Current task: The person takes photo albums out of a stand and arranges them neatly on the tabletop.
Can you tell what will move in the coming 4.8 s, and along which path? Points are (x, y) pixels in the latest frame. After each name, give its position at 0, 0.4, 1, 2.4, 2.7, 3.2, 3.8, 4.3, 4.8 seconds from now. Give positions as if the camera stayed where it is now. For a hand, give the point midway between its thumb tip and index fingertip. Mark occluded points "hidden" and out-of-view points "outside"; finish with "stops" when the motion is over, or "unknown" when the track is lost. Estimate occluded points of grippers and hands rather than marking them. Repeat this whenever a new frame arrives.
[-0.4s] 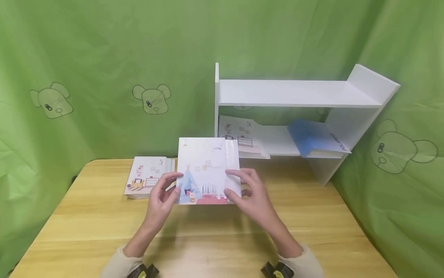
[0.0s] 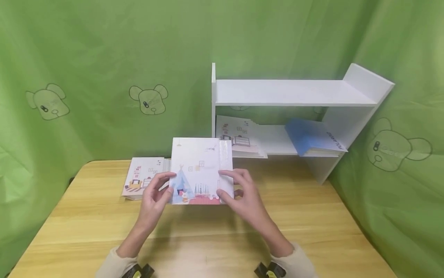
stack of albums with blue tent cover: (201, 171) (195, 171) (183, 169) (176, 165) (177, 164) (180, 161) (184, 159) stops
left hand: (185, 181) (178, 180) (166, 177) (161, 173) (163, 173) (168, 171) (172, 167) stops
right hand: (229, 182) (222, 182) (211, 182) (205, 175) (206, 173) (208, 170) stops

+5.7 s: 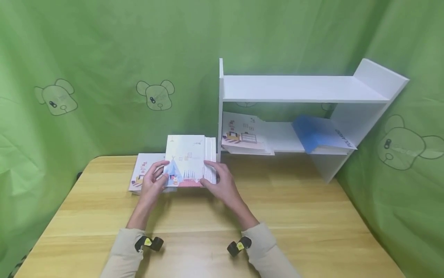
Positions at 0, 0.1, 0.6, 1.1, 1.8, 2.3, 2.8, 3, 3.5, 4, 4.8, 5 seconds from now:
stack of albums with blue tent cover: (190, 161) (190, 162) (191, 164) (192, 166) (193, 168) stops
left hand: (180, 168) (180, 168) (182, 170) (183, 170) (186, 172) (185, 172) (186, 174) (187, 174) (189, 177) stops
right hand: (214, 170) (214, 171) (215, 172) (215, 174) (217, 176) (216, 177) (217, 179) (217, 179) (218, 180) stops

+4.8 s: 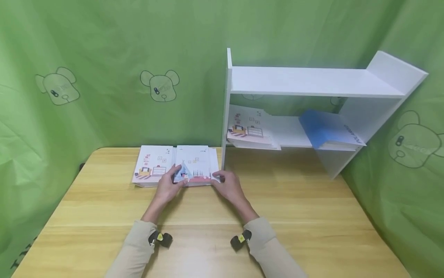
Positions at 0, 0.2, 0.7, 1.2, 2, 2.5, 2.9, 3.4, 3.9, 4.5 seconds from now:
left hand: (194, 173) (195, 173) (194, 172) (192, 170) (192, 167) (194, 164) (196, 163) (199, 161) (207, 158) (216, 152)
right hand: (222, 178) (223, 177) (224, 177) (224, 174) (230, 172) (231, 169) (233, 170) (237, 168) (244, 165) (256, 159)

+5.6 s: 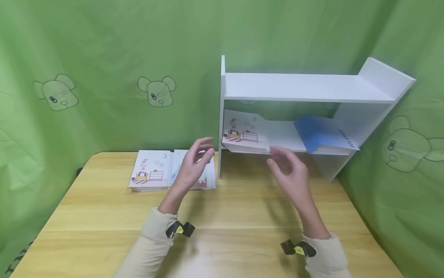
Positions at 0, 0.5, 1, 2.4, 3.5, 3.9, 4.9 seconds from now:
stack of pink albums with yellow desk cover: (246, 131) (246, 131) (246, 131) (247, 134) (248, 137) (248, 138) (248, 145)
left hand: (224, 144) (230, 142) (235, 141) (239, 145) (237, 153) (237, 155) (239, 161)
right hand: (280, 154) (285, 151) (289, 149) (278, 145) (277, 151) (277, 151) (277, 156)

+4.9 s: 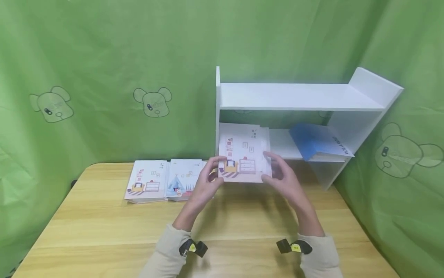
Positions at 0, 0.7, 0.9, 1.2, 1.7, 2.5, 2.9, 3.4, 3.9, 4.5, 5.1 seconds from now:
stack of pink albums with yellow desk cover: (244, 153) (244, 157) (244, 158) (244, 160) (245, 165) (245, 169) (246, 174) (246, 180) (246, 186) (246, 192) (241, 197)
left hand: (235, 169) (234, 167) (234, 168) (234, 169) (234, 174) (235, 179) (236, 184) (235, 190) (234, 197) (235, 203) (230, 207)
right hand: (273, 163) (273, 167) (272, 169) (273, 171) (274, 175) (276, 179) (277, 183) (277, 189) (277, 196) (277, 201) (271, 205)

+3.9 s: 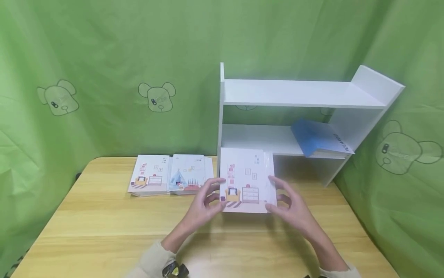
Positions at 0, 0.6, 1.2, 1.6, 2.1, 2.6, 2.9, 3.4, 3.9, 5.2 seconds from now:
stack of pink albums with yellow desk cover: (248, 181) (247, 187) (242, 192) (237, 193) (230, 194) (223, 196) (220, 197) (214, 197) (206, 198) (189, 199)
left hand: (236, 191) (236, 197) (232, 201) (227, 203) (220, 204) (214, 205) (210, 206) (204, 205) (196, 207) (179, 208)
right hand: (278, 191) (278, 196) (272, 200) (267, 201) (259, 201) (252, 203) (248, 203) (243, 203) (235, 203) (219, 204)

